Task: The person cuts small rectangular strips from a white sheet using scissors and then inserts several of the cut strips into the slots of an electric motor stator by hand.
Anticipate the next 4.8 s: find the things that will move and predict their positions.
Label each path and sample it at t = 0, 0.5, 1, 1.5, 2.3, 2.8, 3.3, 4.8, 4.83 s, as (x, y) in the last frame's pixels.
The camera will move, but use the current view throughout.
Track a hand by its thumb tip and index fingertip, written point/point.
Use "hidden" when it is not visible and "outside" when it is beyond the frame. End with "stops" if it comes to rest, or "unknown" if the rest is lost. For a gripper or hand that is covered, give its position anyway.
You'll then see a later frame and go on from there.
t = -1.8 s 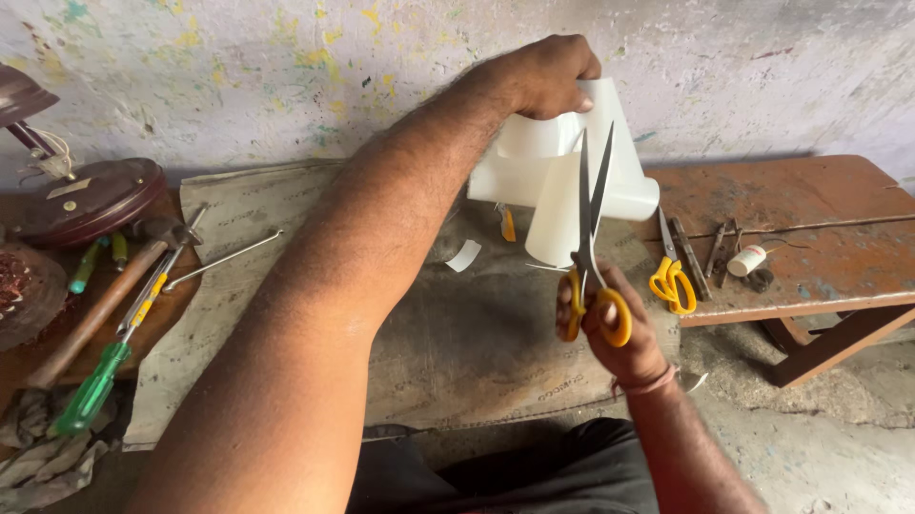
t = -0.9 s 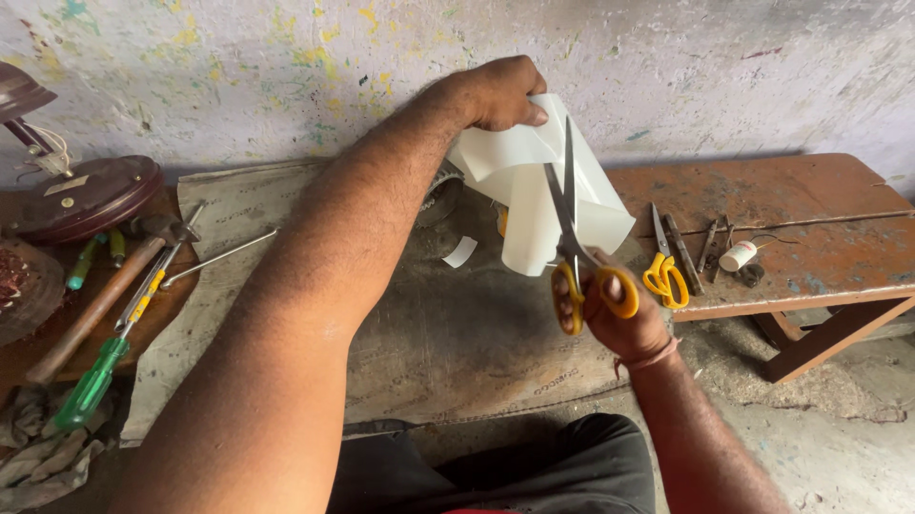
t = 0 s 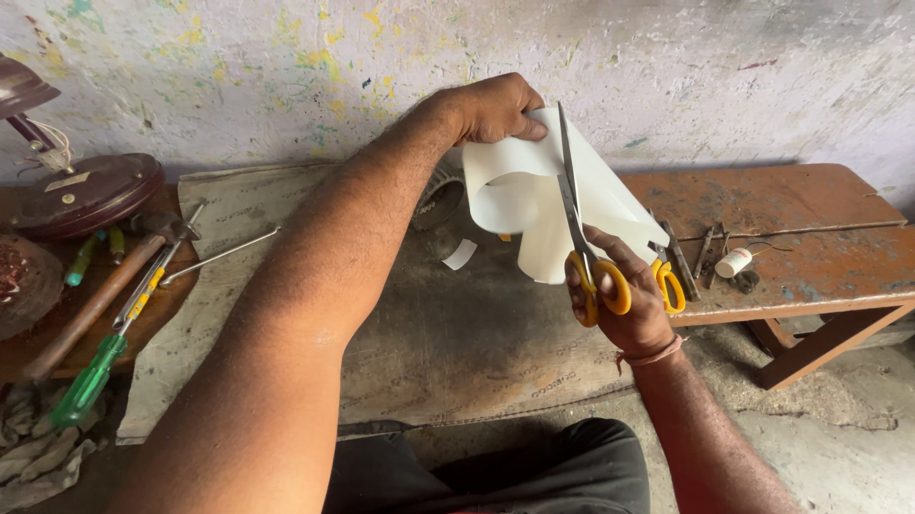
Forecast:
large yellow-handled scissors: (580, 237) (576, 237) (576, 235) (546, 265) (524, 265) (524, 265) (524, 265) (532, 278) (532, 276)
large rolled white sheet: (600, 211) (588, 209) (587, 212) (590, 205) (582, 193) (672, 145) (651, 196) (653, 187) (653, 187)
wide curled white band: (505, 171) (503, 172) (502, 179) (437, 83) (368, 247) (372, 254) (362, 256) (371, 260) (373, 258)
left hand: (543, 136)/(542, 130) (540, 136)/(541, 133) (541, 144)/(541, 143) (436, 65)/(423, 53) (382, 272)/(371, 259) (390, 278)/(382, 262) (381, 277)/(374, 246) (379, 288)/(380, 248) (380, 288)/(380, 249)
right hand: (608, 278)/(581, 232) (589, 286)/(582, 235) (588, 281)/(582, 234) (539, 330)/(549, 287) (561, 202)/(591, 147) (638, 147)/(636, 120) (610, 197)/(630, 152) (535, 295)/(540, 295) (536, 295)/(541, 294)

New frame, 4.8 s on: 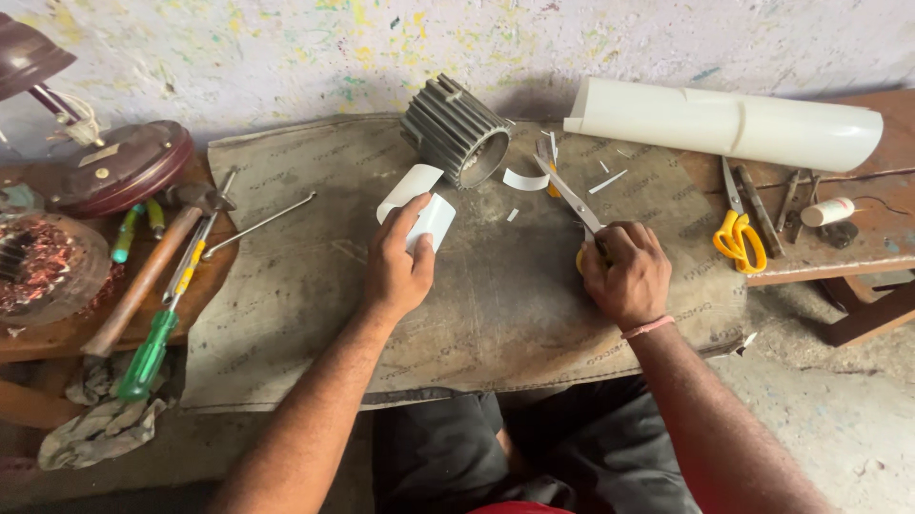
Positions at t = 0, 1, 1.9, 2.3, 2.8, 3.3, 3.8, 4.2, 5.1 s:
large yellow-handled scissors: (592, 224) (605, 215) (563, 148) (562, 150) (561, 150) (562, 149) (562, 150) (570, 145) (559, 149)
wide curled white band: (417, 207) (555, 105) (570, 42) (559, 53) (560, 55) (561, 54) (552, 53) (568, 63) (565, 64)
left hand: (426, 239)/(425, 197) (553, 124)/(553, 122) (541, 63)/(540, 32) (538, 70)/(534, 28) (539, 74)/(537, 31) (540, 74)/(538, 28) (537, 73)/(538, 26) (554, 81)/(554, 38) (536, 64)/(527, 72)
right hand: (592, 244)/(598, 243) (614, 250)/(627, 223) (573, 212)/(562, 162) (572, 211)/(571, 153) (571, 211)/(569, 151) (573, 213)/(568, 152) (569, 211)/(571, 152) (572, 208)/(578, 147) (573, 213)/(569, 156)

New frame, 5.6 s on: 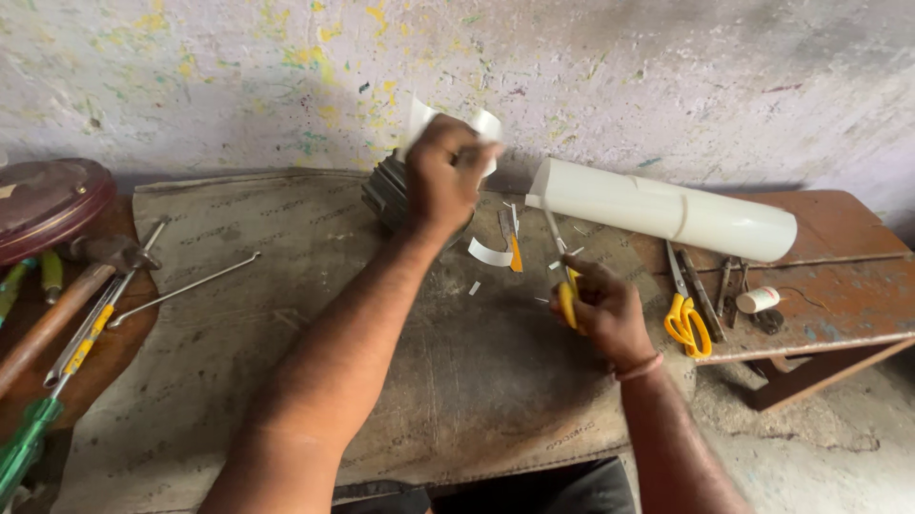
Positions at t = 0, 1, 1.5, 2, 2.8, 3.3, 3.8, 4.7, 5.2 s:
large yellow-handled scissors: (563, 261) (596, 254) (536, 264) (526, 251) (527, 251) (528, 250) (527, 249) (533, 243) (525, 252)
wide curled white band: (460, 134) (501, 127) (483, 115) (515, 158) (518, 158) (519, 158) (518, 156) (527, 165) (524, 171)
left hand: (497, 140)/(479, 149) (484, 143)/(473, 116) (472, 129)/(471, 126) (503, 166)/(498, 151) (506, 168)/(501, 137) (506, 170)/(503, 123) (506, 170)/(501, 121) (520, 179)/(516, 126) (502, 168)/(503, 167)
right hand: (563, 301)/(569, 258) (585, 312)/(599, 256) (568, 327)/(539, 272) (531, 310)/(530, 242) (531, 311)/(528, 246) (532, 311)/(529, 247) (530, 311)/(529, 247) (533, 305)/(536, 242) (531, 313)/(528, 250)

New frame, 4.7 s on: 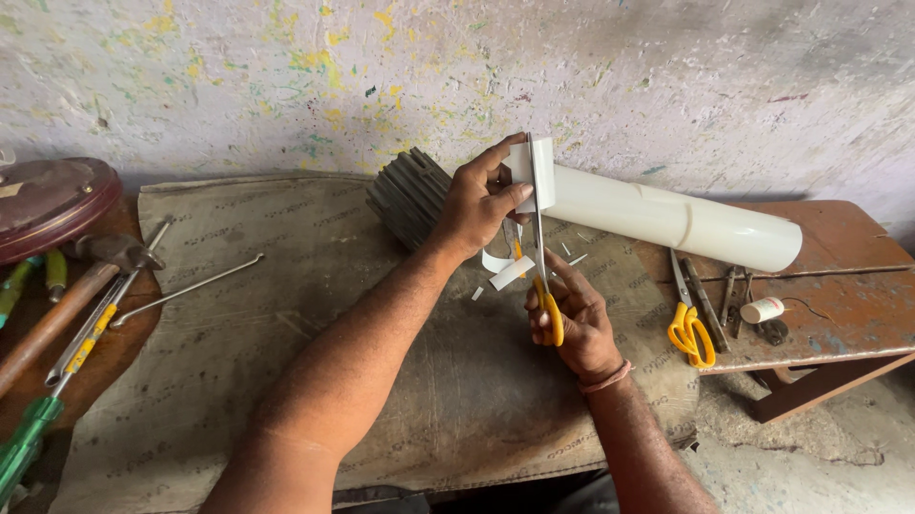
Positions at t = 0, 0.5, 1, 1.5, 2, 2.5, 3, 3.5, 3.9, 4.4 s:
large yellow-handled scissors: (540, 253) (532, 261) (570, 250) (586, 243) (524, 264) (537, 261) stops
wide curled white band: (535, 174) (532, 180) (514, 165) (488, 162) (458, 107) (519, 163) (526, 168) stops
left hand: (528, 188)/(525, 135) (510, 177)/(511, 175) (510, 169)/(497, 176) (537, 215)/(536, 203) (441, 116)/(434, 110) (508, 170)/(500, 158) (516, 178)/(508, 169) stops
right hand: (539, 315)/(543, 252) (538, 324)/(534, 260) (566, 305)/(569, 253) (577, 291)/(586, 242) (545, 329)/(527, 262) (552, 322)/(537, 253) (546, 319)/(536, 254) stops

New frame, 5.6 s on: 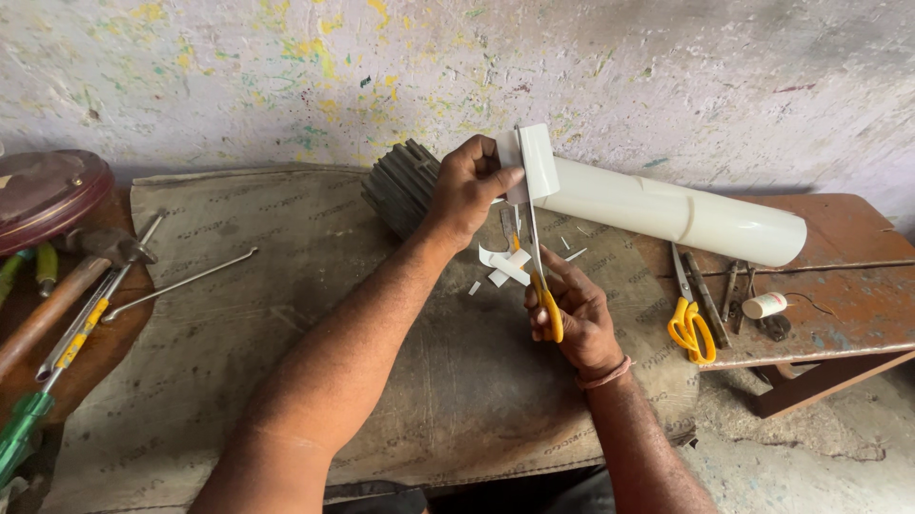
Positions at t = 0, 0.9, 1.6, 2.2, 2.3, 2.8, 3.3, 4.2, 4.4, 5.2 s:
large yellow-handled scissors: (536, 250) (529, 255) (592, 244) (522, 261) (526, 259) (533, 254) stops
wide curled white band: (532, 163) (540, 163) (487, 167) (463, 97) (493, 105) (527, 154) (518, 158) (529, 158) stops
small rectangular white strip: hidden (502, 176) (542, 283) (524, 279) stops
left hand: (516, 171)/(511, 163) (503, 164)/(498, 162) (530, 247)/(524, 210) (446, 113)/(446, 106) (470, 125)/(469, 121) (509, 166)/(503, 149) (511, 169)/(506, 130) (511, 172)/(508, 124) stops
right hand: (537, 314)/(540, 252) (540, 320)/(534, 261) (586, 283)/(595, 239) (551, 324)/(527, 261) (551, 322)/(527, 256) (547, 315)/(531, 249) stops

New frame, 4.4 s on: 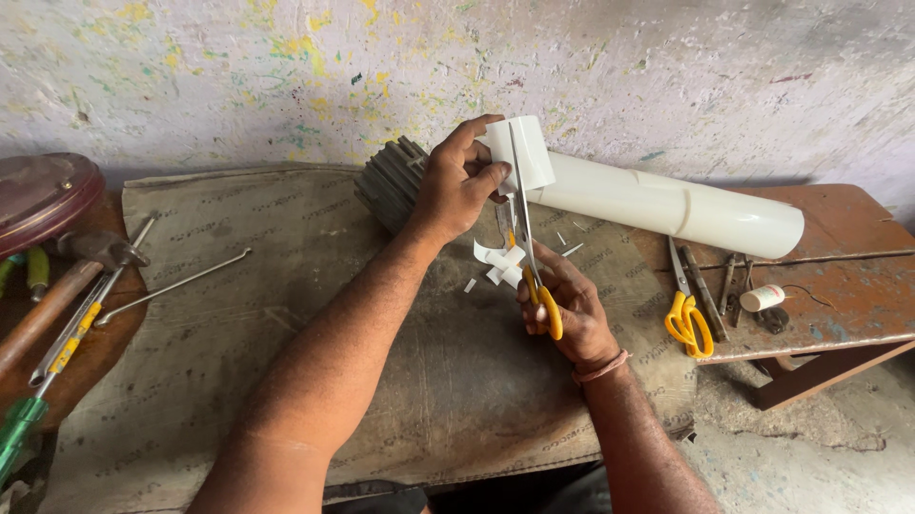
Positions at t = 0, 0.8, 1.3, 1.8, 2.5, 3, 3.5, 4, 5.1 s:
large yellow-handled scissors: (529, 247) (534, 245) (533, 246) (534, 243) (524, 247) (524, 249) (526, 251) (589, 235) (522, 249)
wide curled white band: (520, 154) (525, 155) (517, 153) (522, 157) (530, 161) (533, 162) (534, 157) (513, 176) (504, 140)
small rectangular white strip: hidden hidden hidden hidden hidden (490, 170) (492, 171) (526, 265) (509, 256)
left hand: (504, 166)/(500, 119) (508, 169)/(506, 119) (510, 167)/(504, 114) (515, 172)/(509, 127) (498, 163)/(491, 164) (497, 161)/(494, 160) (496, 162)/(490, 165) (537, 230)/(515, 203) (488, 152)/(480, 136)
right hand: (534, 310)/(527, 244) (540, 310)/(533, 244) (534, 308)/(533, 246) (536, 304)/(534, 243) (532, 313)/(526, 250) (543, 312)/(525, 256) (554, 312)/(532, 261) (602, 281)/(588, 233) (539, 314)/(523, 245)

